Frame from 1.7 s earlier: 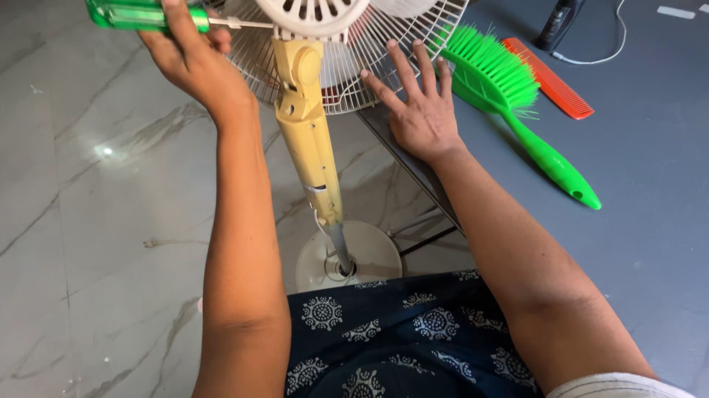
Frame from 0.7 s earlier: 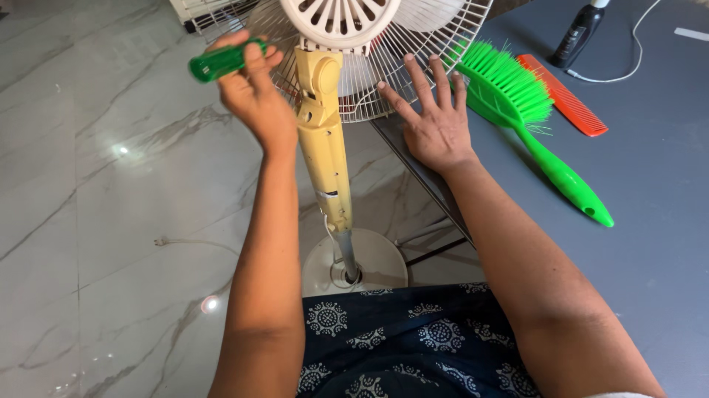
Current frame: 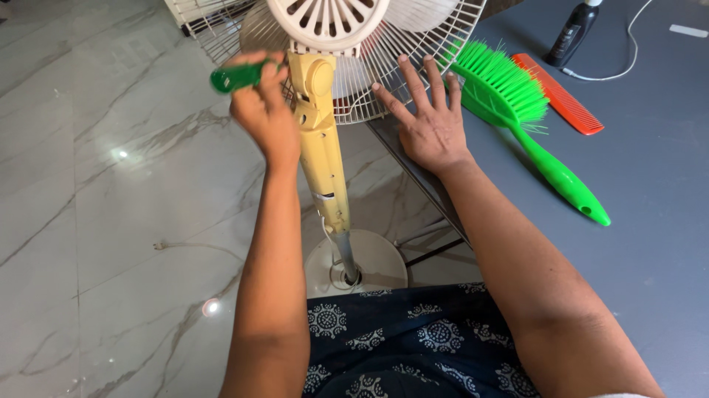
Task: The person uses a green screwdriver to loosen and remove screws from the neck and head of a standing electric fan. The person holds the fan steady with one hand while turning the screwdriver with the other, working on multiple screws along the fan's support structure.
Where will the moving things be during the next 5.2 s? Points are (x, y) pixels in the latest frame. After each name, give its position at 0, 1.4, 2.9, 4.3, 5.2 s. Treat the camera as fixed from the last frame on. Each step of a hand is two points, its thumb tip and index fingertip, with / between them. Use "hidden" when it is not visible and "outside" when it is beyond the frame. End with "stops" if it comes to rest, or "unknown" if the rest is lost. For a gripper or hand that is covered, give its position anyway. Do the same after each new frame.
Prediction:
green-handled screwdriver: (258, 73) (236, 108) (222, 59) (250, 118) (251, 127)
left hand: (270, 67)/(264, 59) (244, 101)/(240, 94) (250, 41)/(250, 54) (261, 109)/(255, 99) (260, 118)/(253, 109)

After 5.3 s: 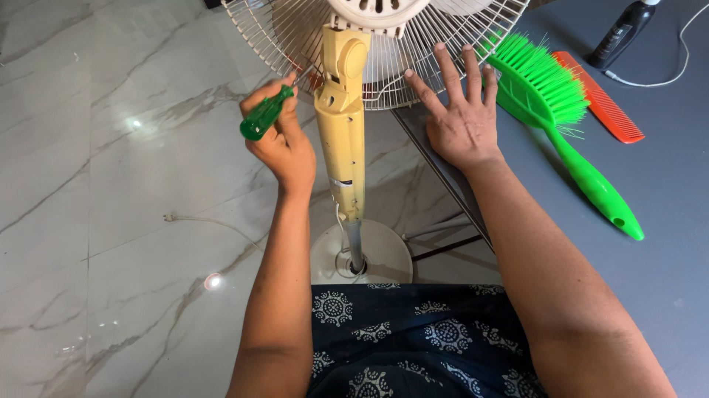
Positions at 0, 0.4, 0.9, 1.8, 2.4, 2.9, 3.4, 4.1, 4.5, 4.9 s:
green-handled screwdriver: (277, 103) (292, 85) (278, 27) (258, 24) (267, 20) (266, 11) (269, 20) outside (257, 90) (274, 108)
left hand: (288, 94)/(284, 84) (301, 76)/(294, 68) (291, 22)/(283, 11) (256, 20)/(254, 14) (265, 17)/(262, 10) (275, 12)/(266, 2) (283, 18)/(277, 9) outside (260, 84)/(253, 74) (280, 104)/(275, 96)
right hand: (436, 115)/(409, 73) (438, 114)/(408, 72) (440, 112)/(408, 72) (435, 116)/(406, 73) (437, 114)/(407, 74) (438, 114)/(409, 73) (436, 114)/(408, 73) (437, 115)/(407, 74) (438, 114)/(409, 73) (387, 132)/(352, 97)

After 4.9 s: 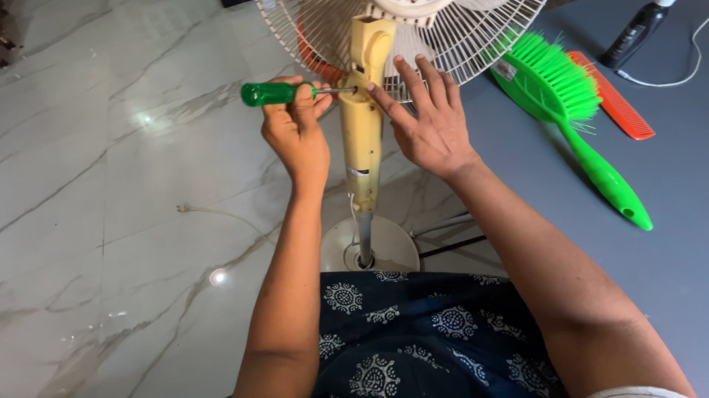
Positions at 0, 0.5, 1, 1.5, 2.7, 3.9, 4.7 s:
green-handled screwdriver: (300, 92) (335, 111) (312, 119) (315, 119) (314, 119) (304, 113) (317, 121)
left hand: (306, 88)/(301, 81) (345, 112)/(337, 101) (313, 129)/(323, 106) (290, 136)/(297, 111) (326, 126)/(302, 114) (320, 131)/(307, 105) (322, 121)/(304, 102)
right hand: (406, 121)/(375, 84) (359, 108)/(350, 90) (350, 107)/(345, 93) (370, 137)/(378, 67) (372, 138)/(386, 87) stops

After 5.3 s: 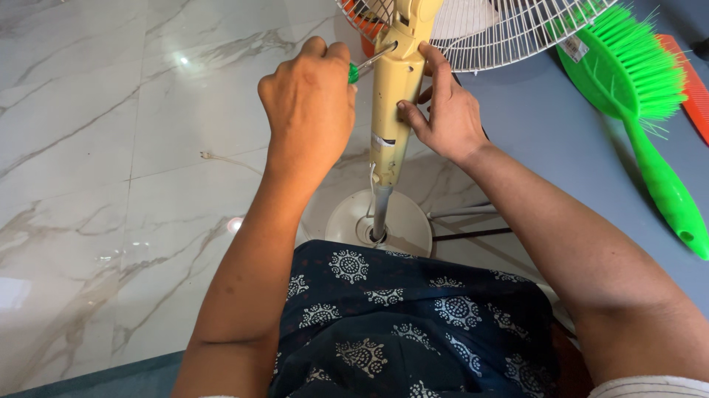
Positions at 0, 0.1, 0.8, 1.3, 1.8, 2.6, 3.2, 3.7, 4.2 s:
green-handled screwdriver: (351, 73) (355, 73) (346, 96) (344, 97) (353, 79) (347, 88) (345, 92) (340, 78) (343, 77)
left hand: (350, 87)/(337, 73) (356, 86)/(340, 77) (344, 85)/(347, 105) (349, 107)/(338, 83) (345, 97)/(351, 67) (359, 93)/(356, 92) (326, 103)/(338, 77) (318, 100)/(347, 67) (343, 84)/(341, 59)
right hand: (405, 108)/(429, 46) (405, 108)/(429, 46) (407, 109)/(431, 47) (406, 110)/(431, 48) (408, 109)/(429, 49) (373, 98)/(359, 68) (378, 92)/(372, 67) (390, 90)/(422, 34) (387, 96)/(420, 30)

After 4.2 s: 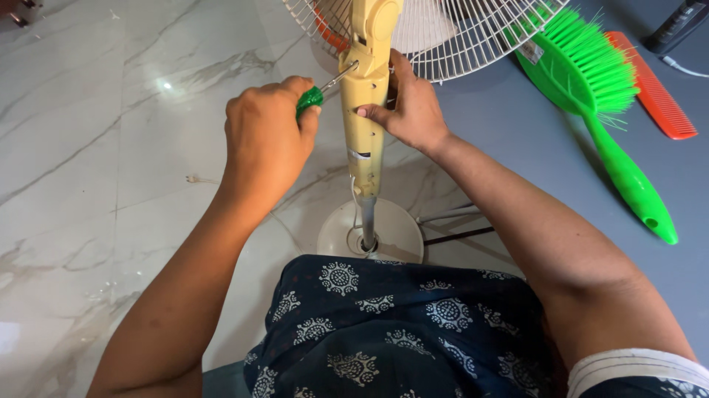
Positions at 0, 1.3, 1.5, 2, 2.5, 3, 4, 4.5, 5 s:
green-handled screwdriver: (314, 97) (323, 94) (326, 92) (320, 94) (321, 82) (317, 85) (328, 83) stops
left hand: (314, 104)/(309, 82) (317, 117)/(325, 84) (310, 119)/(318, 88) (320, 110)/(307, 99) (307, 93)/(310, 85) (324, 94)/(304, 94) (323, 104)/(317, 70) (335, 86)/(314, 82) (313, 93)/(310, 76)
right hand: (362, 111)/(387, 46) (368, 112)/(394, 50) (369, 114)/(395, 51) (371, 114)/(397, 51) stops

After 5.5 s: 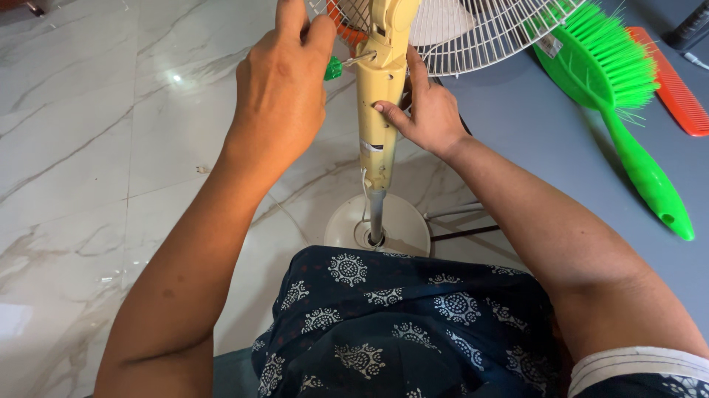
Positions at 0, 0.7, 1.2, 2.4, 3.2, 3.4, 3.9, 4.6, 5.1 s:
green-handled screwdriver: (332, 70) (335, 74) (332, 65) (333, 79) (328, 73) (329, 78) (317, 90) (332, 74) (323, 74)
left hand: (311, 73)/(316, 49) (344, 93)/(322, 61) (342, 79)/(315, 68) (329, 104)/(327, 65) (334, 77)/(325, 63) (335, 80)/(324, 67) (318, 104)/(325, 83) (333, 89)/(315, 64) (304, 81)/(291, 65)
right hand: (381, 107)/(413, 43) (381, 107)/(414, 44) (381, 107)/(413, 42) (381, 106)/(415, 42) (379, 102)/(411, 39) (373, 105)/(380, 65) (355, 119)/(346, 75) (388, 96)/(412, 66) (392, 96)/(410, 68)

